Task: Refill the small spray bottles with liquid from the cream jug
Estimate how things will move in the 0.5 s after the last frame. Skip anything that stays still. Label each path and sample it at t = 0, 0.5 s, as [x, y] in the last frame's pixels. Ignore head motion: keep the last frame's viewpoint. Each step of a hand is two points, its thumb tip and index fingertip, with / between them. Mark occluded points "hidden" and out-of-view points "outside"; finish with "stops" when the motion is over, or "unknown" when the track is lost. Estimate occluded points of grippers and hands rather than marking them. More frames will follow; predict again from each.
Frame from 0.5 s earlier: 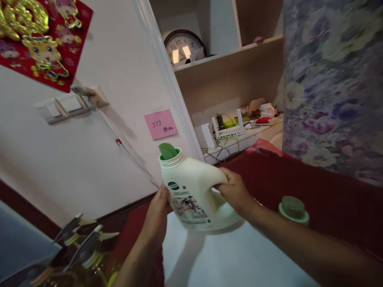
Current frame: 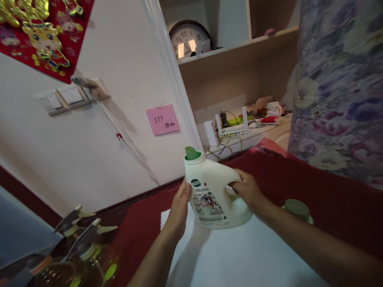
left hand: [190, 181]/[195, 173] [185, 227]/[178, 214]

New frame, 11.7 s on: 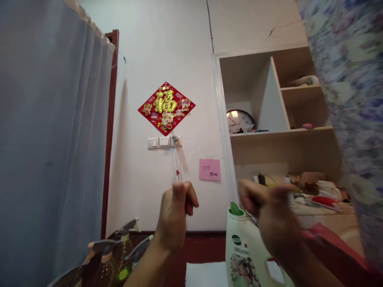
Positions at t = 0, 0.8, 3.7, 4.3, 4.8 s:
clear yellow spray bottle: hidden hidden [147, 278] outside outside
grey trigger spray head: [140, 250] [140, 250] [148, 241] [191, 252] [209, 271]
left hand: [171, 183]/[195, 211] [191, 189]/[194, 220] [160, 275]/[144, 266] outside/[182, 272] outside
right hand: [273, 187]/[247, 215] [199, 201]/[199, 207] unknown

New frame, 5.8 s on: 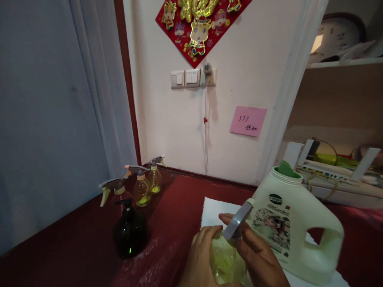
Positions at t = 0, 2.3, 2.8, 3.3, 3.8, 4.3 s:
clear yellow spray bottle: [226, 259] [221, 247] [221, 248] [221, 247] [214, 235] [214, 235]
grey trigger spray head: [238, 222] hidden hidden [300, 229] outside outside
left hand: outside/[223, 230] [232, 275]/[213, 223] [233, 274]/[213, 224] [231, 273]/[212, 223] [221, 248]/[206, 213] [222, 245]/[205, 213]

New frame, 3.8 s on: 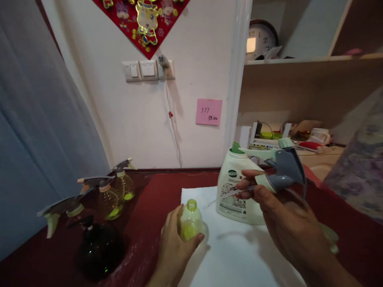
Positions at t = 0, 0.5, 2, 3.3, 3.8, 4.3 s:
grey trigger spray head: [281, 167] [264, 234] [314, 280] hidden hidden hidden
left hand: [198, 231]/[182, 205] [198, 228]/[181, 205] [202, 228]/[185, 205] [199, 235]/[184, 208] [201, 242]/[183, 208] [196, 233]/[185, 200]
right hand: [252, 188]/[246, 174] [267, 246]/[257, 235] [326, 261]/[310, 239] [259, 179]/[263, 191] unknown

